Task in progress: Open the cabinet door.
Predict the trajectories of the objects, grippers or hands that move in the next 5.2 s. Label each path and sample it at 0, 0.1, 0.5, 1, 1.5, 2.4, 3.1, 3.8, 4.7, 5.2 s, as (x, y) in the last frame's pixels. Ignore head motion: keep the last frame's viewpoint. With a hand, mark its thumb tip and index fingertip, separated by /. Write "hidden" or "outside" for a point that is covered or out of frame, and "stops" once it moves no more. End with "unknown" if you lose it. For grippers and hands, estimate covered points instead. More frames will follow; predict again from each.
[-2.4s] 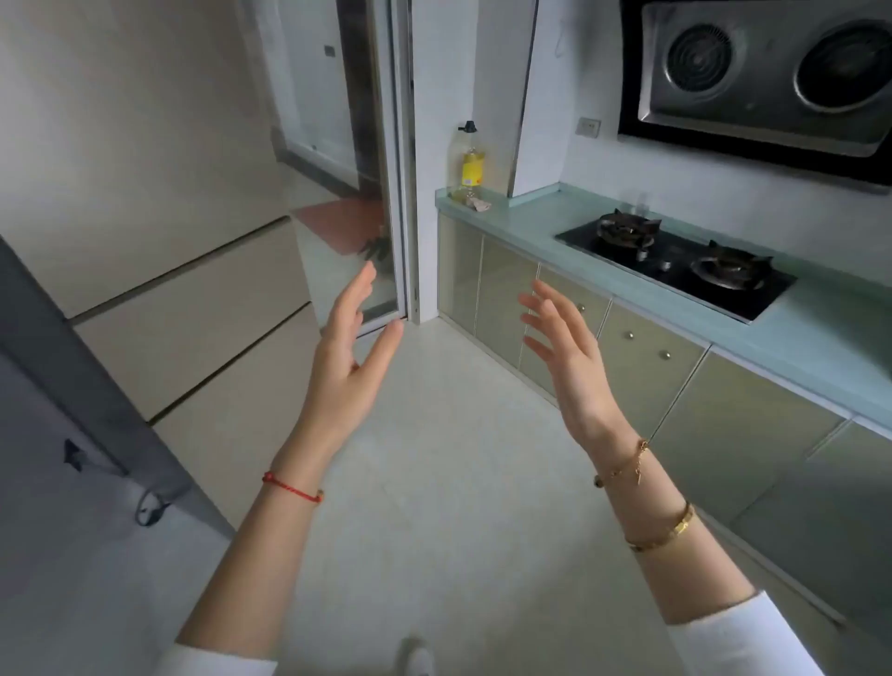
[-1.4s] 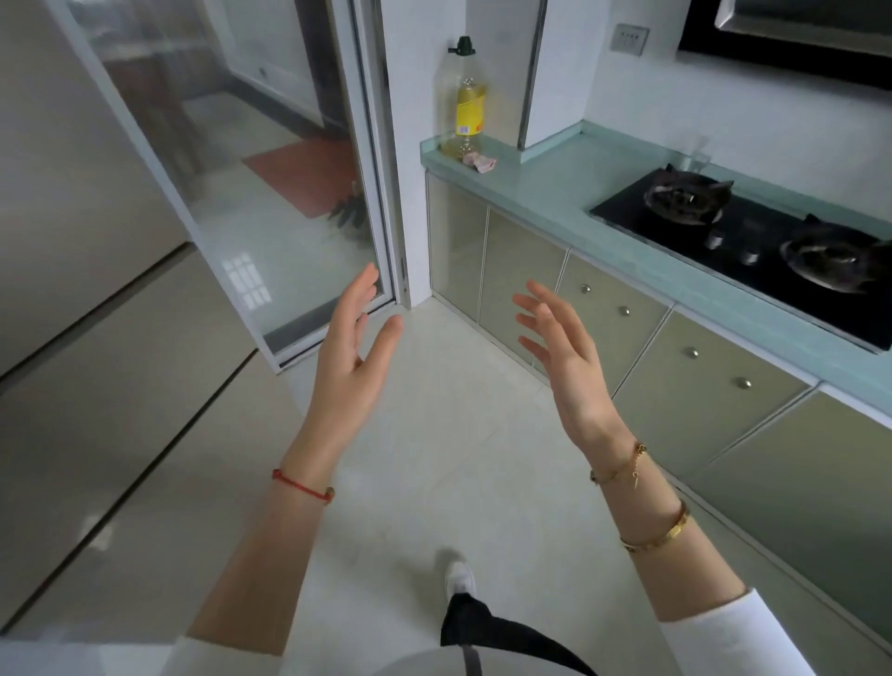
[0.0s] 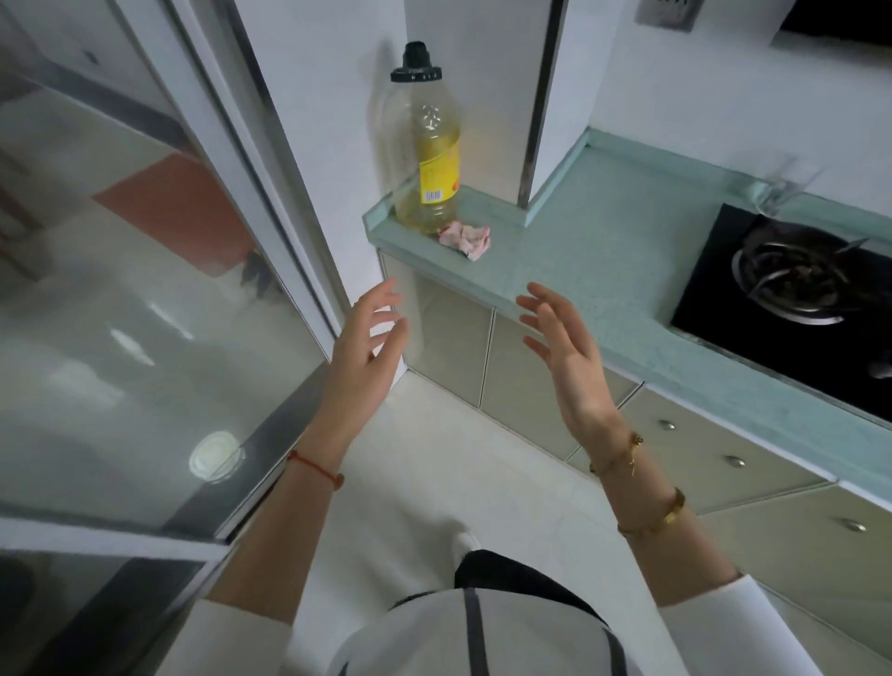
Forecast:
olive cabinet door with silver frame (narrower): (446, 339) (446, 339) (446, 339) (446, 339) (446, 339) (437, 330) (404, 359) (361, 370) (334, 364) (373, 355)
left hand: (401, 320)/(398, 284) (410, 298)/(409, 267) (433, 266)/(436, 252) (443, 289)/(456, 291) (467, 307)/(470, 307) (467, 310)/(468, 306) (397, 339)/(401, 335) (328, 370)/(314, 359) (310, 365)/(301, 358) (447, 346)/(450, 330)
right hand: (542, 307)/(527, 288) (537, 283)/(525, 266) (517, 250)/(512, 239) (489, 278)/(491, 267) (483, 328)/(486, 316) (489, 331)/(498, 315) (414, 351)/(411, 339) (314, 355)/(318, 339) (326, 340)/(323, 325) (457, 347)/(459, 338)

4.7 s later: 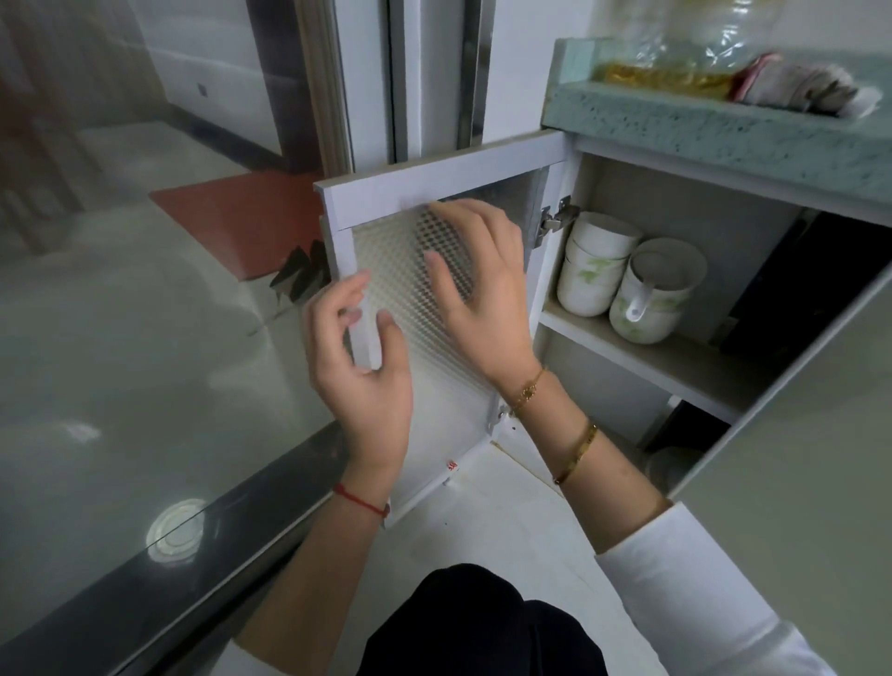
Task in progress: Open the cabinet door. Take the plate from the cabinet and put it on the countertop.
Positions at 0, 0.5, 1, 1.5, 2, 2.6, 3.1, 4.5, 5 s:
olive cabinet door with silver frame (narrower): (435, 334) (405, 400) stops
olive cabinet door with silver frame (wider): (815, 467) (815, 467) outside outside outside outside outside outside outside
left hand: (377, 315)/(363, 280) (731, 339)/(732, 304) (890, 311)/(868, 279) outside outside unknown
right hand: (438, 252)/(441, 210) (809, 325)/(816, 301) outside outside outside unknown

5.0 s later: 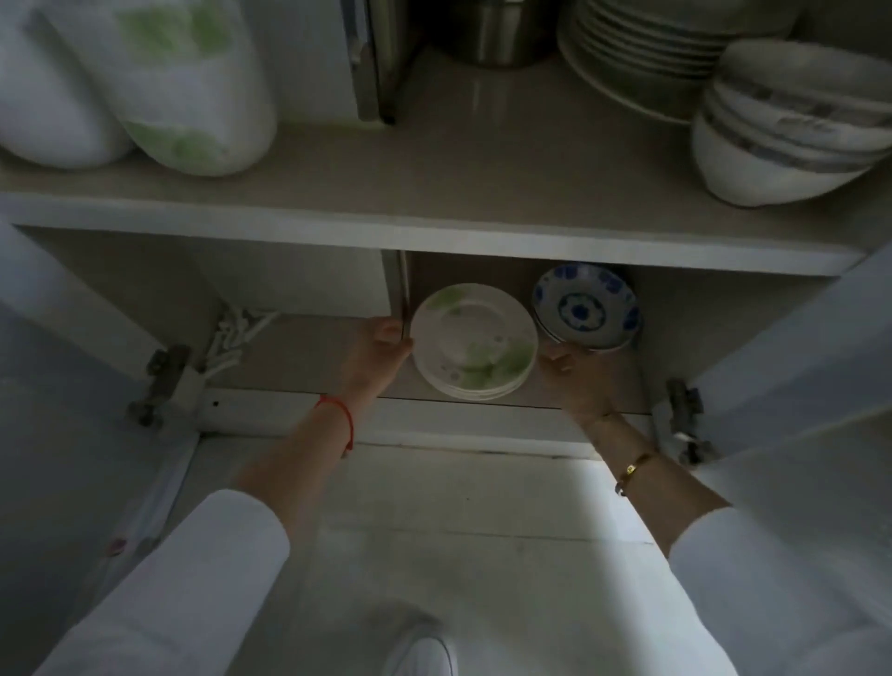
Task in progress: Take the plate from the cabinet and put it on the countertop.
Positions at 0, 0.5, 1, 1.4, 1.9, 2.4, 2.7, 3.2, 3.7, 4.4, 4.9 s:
white plate with green leaf pattern: (474, 337) (474, 336) (477, 340) (472, 359) (474, 460) hidden hidden hidden hidden hidden hidden
left hand: (413, 343)/(407, 332) (427, 347)/(423, 330) (427, 355)/(421, 333) (412, 375)/(406, 349) (337, 491)/(333, 416) unknown
right hand: (542, 360)/(546, 363) (527, 356)/(528, 350) (532, 366)/(534, 364) (537, 375)/(542, 368) (603, 511)/(604, 463) unknown

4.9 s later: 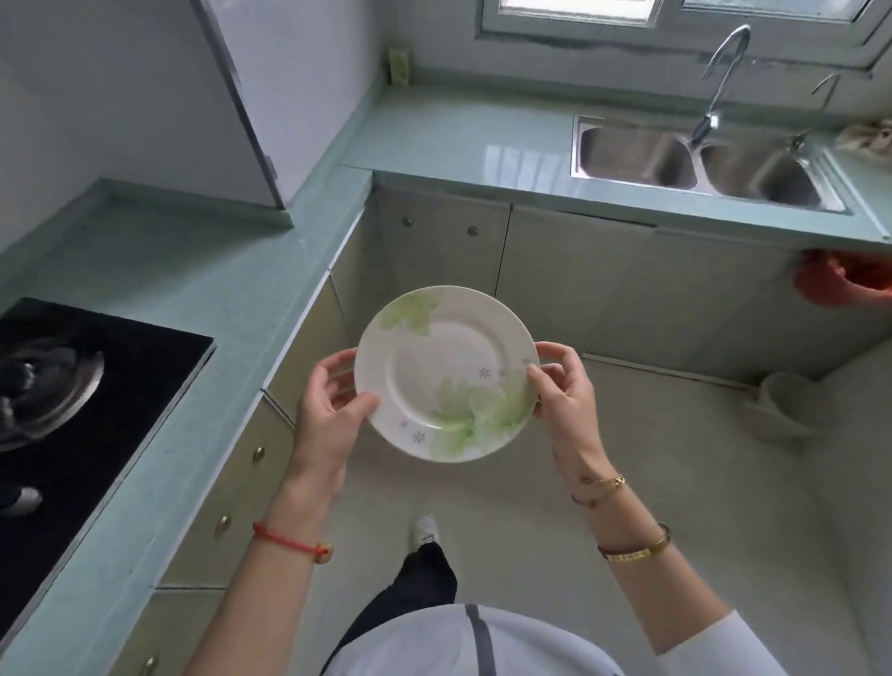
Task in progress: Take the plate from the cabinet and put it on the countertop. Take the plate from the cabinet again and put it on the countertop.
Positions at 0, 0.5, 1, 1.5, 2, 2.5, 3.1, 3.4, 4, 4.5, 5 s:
white plate with green leaf pattern: (447, 374) (427, 224) (439, 126) (427, 83) (421, 68) (431, 85) (431, 97) stops
left hand: (375, 399)/(360, 353) (374, 238)/(364, 202) (401, 136)/(387, 114) (397, 90)/(386, 75) (393, 75)/(387, 64) (405, 92)/(402, 81) (405, 104)/(404, 93) (405, 106)/(404, 96) (402, 77)/(397, 72) (408, 58)/(404, 48) (416, 102)/(407, 89)
right hand: (529, 368)/(528, 350) (489, 225)/(489, 215) (486, 123)/(486, 113) (468, 82)/(466, 76) (455, 69)/(454, 68) (460, 90)/(460, 88) (457, 101)/(458, 101) (457, 100)/(456, 101) (450, 75)/(453, 81) (450, 51)/(447, 51) (444, 82)/(435, 81)

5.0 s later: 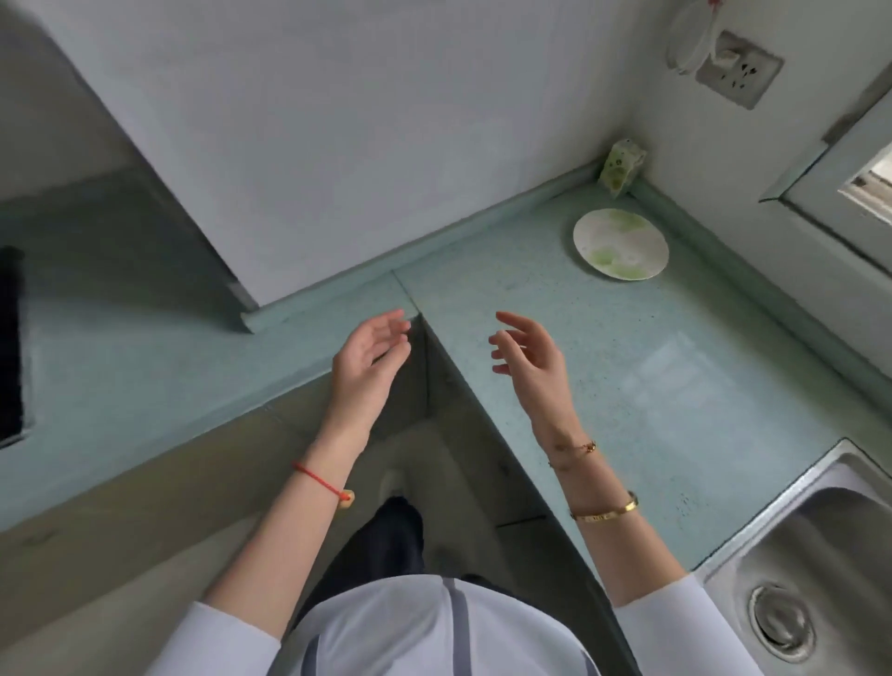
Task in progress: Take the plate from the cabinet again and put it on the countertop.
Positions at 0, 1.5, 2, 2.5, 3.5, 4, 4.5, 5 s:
right hand: (500, 334)/(496, 316) outside unknown

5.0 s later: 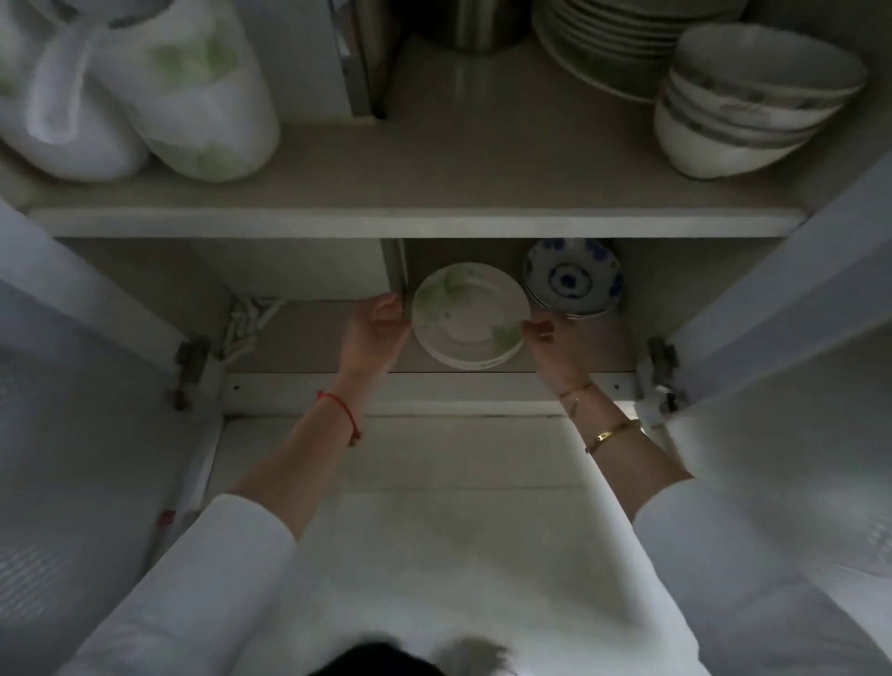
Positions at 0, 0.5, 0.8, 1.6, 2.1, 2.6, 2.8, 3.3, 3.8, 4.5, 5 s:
white plate with green leaf pattern: (471, 314) (471, 314) (471, 314) (476, 324) (481, 358) (520, 467) (652, 540) hidden hidden hidden hidden
left hand: (412, 321)/(397, 302) (433, 325)/(426, 311) (435, 327)/(428, 312) (424, 345)/(423, 319) (415, 379)/(405, 342) (357, 530)/(377, 380) outside/(272, 308) unknown
right hand: (526, 326)/(529, 321) (518, 328)/(525, 314) (519, 332)/(522, 318) (531, 340)/(534, 338) (555, 364)/(557, 348) (691, 484)/(683, 452) outside unknown

